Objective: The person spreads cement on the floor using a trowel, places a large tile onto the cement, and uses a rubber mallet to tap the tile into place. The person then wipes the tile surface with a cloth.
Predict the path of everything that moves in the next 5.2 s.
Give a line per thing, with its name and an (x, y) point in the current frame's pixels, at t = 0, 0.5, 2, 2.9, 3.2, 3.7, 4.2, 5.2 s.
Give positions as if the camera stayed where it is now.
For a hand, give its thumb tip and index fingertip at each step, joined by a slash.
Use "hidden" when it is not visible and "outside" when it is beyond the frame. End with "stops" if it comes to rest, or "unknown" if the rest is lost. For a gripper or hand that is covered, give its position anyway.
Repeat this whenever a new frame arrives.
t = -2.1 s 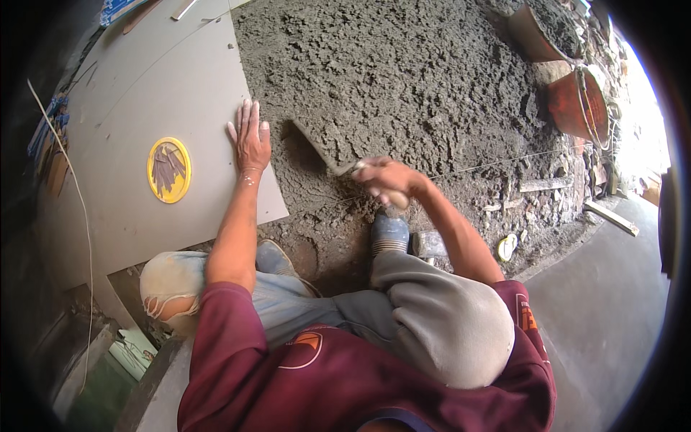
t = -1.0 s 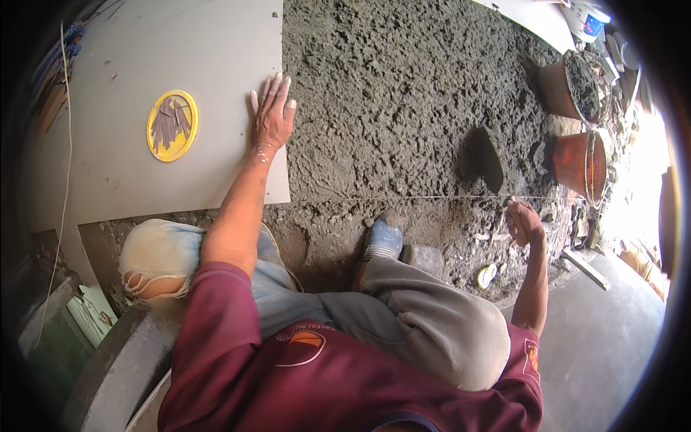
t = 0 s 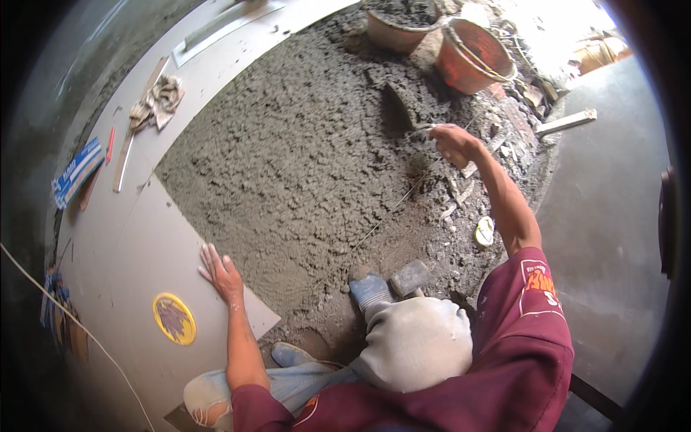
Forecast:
steel trowel with wooden handle: (410, 123) (421, 142) (307, 134) (373, 97) (247, 145) (335, 116) (445, 285) (437, 287)
right hand: (430, 133)/(429, 139) (445, 159)/(441, 163) (319, 152)/(322, 153) (394, 106)/(394, 113) (261, 155)/(268, 155) (342, 131)/(343, 137) (452, 267)/(461, 274) outside

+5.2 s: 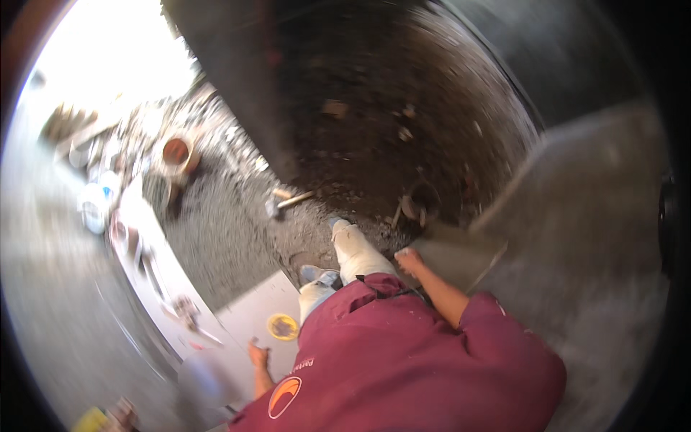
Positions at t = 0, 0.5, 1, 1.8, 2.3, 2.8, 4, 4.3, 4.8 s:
large glossy beige tile: (459, 257) (459, 257) (459, 257) (463, 268) (455, 272) (434, 260) (426, 268) (452, 274) (457, 273)
left hand: (268, 347)/(255, 338) (286, 231)/(279, 225) (357, 141)/(353, 138) (505, 237)/(503, 235) stops
right hand: (393, 255)/(395, 255) (433, 277)/(429, 279) (399, 327)/(398, 324) (404, 331)/(399, 331) (416, 331)/(408, 330) (308, 160)/(308, 158) (399, 306)/(402, 310) (424, 325)/(415, 325) (422, 324)/(413, 327)

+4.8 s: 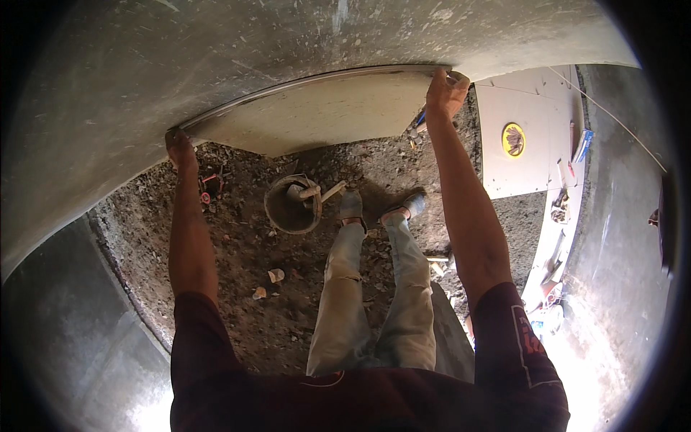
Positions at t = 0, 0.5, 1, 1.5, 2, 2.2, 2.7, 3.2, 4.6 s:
large glossy beige tile: (318, 111) (325, 117) (330, 157) (329, 167) (336, 182) (339, 188) (341, 220) (401, 257) (511, 225)
left hand: (179, 129)/(175, 128) (182, 137)/(179, 133) (189, 198)/(186, 190) (206, 178)/(205, 189) (212, 192)/(203, 202) (220, 197)/(211, 207) (214, 213)/(211, 218) (272, 221)/(266, 232) (518, 181)/(509, 184)
right hand: (438, 70)/(450, 75) (437, 79)/(448, 80) (426, 135)/(423, 145) (416, 140)/(420, 146) (408, 153)/(409, 157) (408, 161)/(408, 165) (431, 206)/(431, 214) (479, 270)/(473, 272) (500, 298)/(492, 296)

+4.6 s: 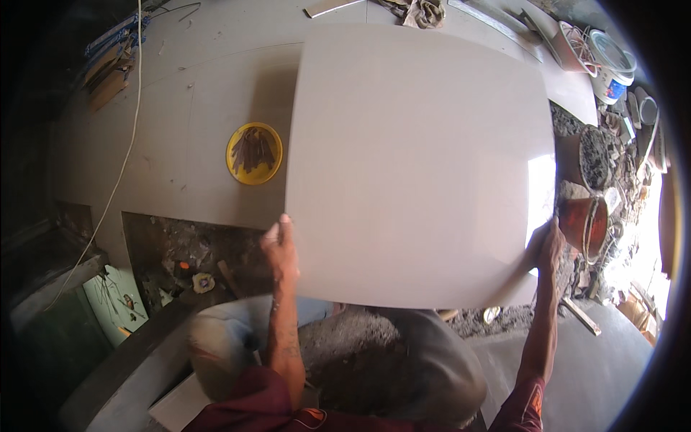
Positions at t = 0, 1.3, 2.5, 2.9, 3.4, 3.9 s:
large glossy beige tile: (419, 171) (435, 148) (439, 137) stops
left hand: (284, 216)/(292, 233) (355, 184)/(358, 198) (365, 185)/(367, 189) (364, 181)/(366, 188) (367, 183)/(370, 189) (365, 182)/(364, 188)
right hand: (556, 219)/(545, 229) (542, 200)/(537, 208) (545, 194)/(542, 202) (545, 191)/(541, 198) stops

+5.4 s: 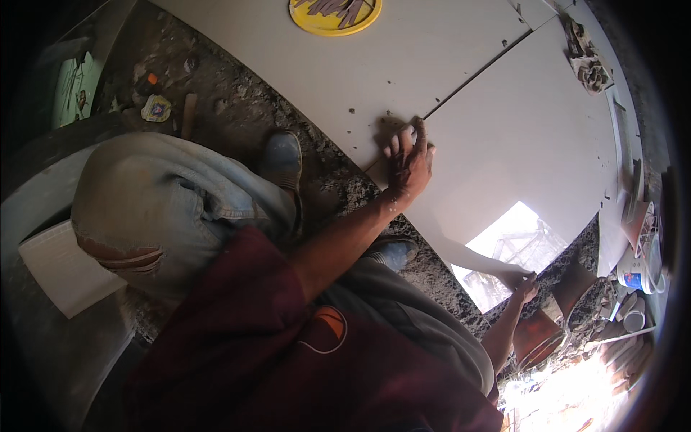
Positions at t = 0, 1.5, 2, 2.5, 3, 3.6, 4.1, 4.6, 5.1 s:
large glossy beige tile: (510, 162) (512, 161) (520, 154) (500, 168) (511, 163) (499, 181) (507, 171) stops
left hand: (433, 152)/(419, 121) (483, 87)/(494, 64) (484, 84)/(494, 64) (482, 85)/(493, 65) (526, 145)/(545, 125) (521, 126)/(544, 112) outside (183, 148)/(181, 140) (288, 1)/outside
right hand: (536, 270)/(534, 278) (573, 128)/(589, 142) (555, 68)/(573, 76) (540, 99)/(554, 103) (590, 150)/(605, 170) (538, 172)/(551, 185) (400, 302)/(402, 305) (475, 277)/(478, 278) (427, 304)/(429, 301)

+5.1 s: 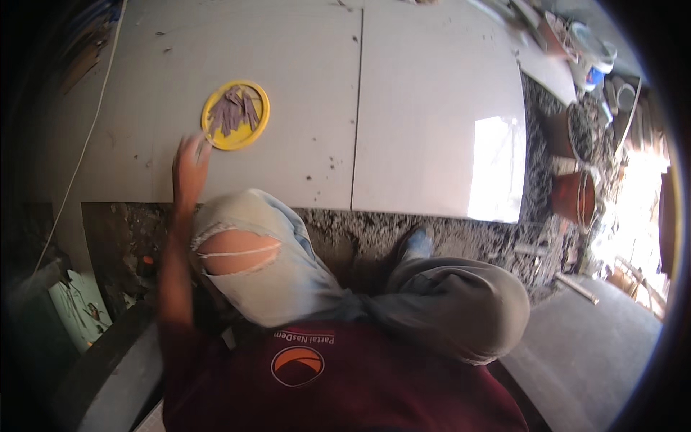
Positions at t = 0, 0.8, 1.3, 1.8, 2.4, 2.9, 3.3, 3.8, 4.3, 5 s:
rubber mallet with wooden handle: hidden (485, 155) (466, 37) (435, 9) (475, 20) (488, 47) (486, 53) (544, 55) (530, 59) (516, 67)
left hand: (207, 143)/(203, 132) (363, 91)/(364, 56) (369, 89)/(366, 54) (373, 91)/(371, 56) (393, 84)/(389, 48) (415, 51)/(412, 24) unknown
right hand: (467, 253)/(466, 251) (480, 191)/(478, 188) (469, 76)/(475, 64) (445, 53)/(449, 34) (472, 58)/(481, 46) (482, 81)/(494, 68) (481, 89)/(492, 78) (520, 95)/(539, 86) (508, 97)/(527, 89) (499, 103)/(513, 94)

